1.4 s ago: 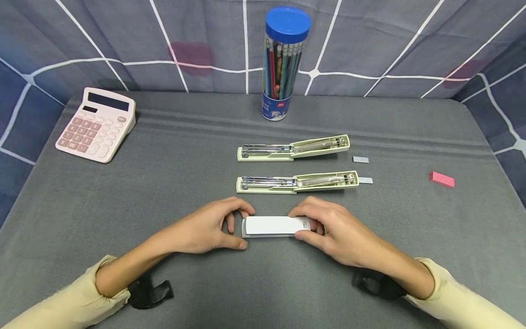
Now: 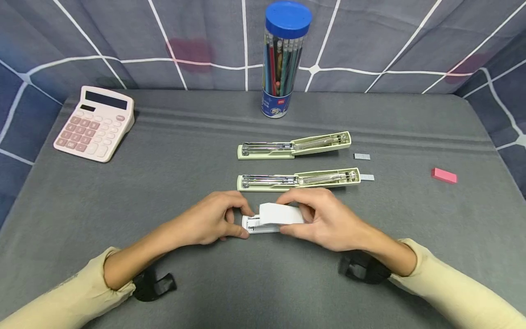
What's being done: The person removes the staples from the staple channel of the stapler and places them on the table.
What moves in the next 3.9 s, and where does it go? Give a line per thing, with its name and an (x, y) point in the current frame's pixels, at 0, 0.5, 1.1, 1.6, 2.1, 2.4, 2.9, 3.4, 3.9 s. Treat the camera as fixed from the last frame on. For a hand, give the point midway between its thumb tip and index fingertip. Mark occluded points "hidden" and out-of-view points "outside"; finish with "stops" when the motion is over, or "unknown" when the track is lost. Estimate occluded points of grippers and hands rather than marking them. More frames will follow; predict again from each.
white stapler: (277, 220) (285, 221) (302, 220) stops
right hand: (274, 225) (308, 222) (348, 219) (346, 221) (293, 227) (266, 235) (266, 234) stops

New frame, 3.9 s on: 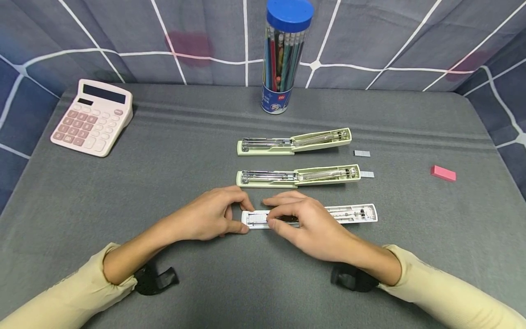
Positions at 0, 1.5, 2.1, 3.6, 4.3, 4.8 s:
silver strip of staples: (261, 218) (260, 213) (264, 220) (377, 192) (373, 197) (370, 198)
right hand: (265, 227) (251, 218) (255, 224) (371, 197) stops

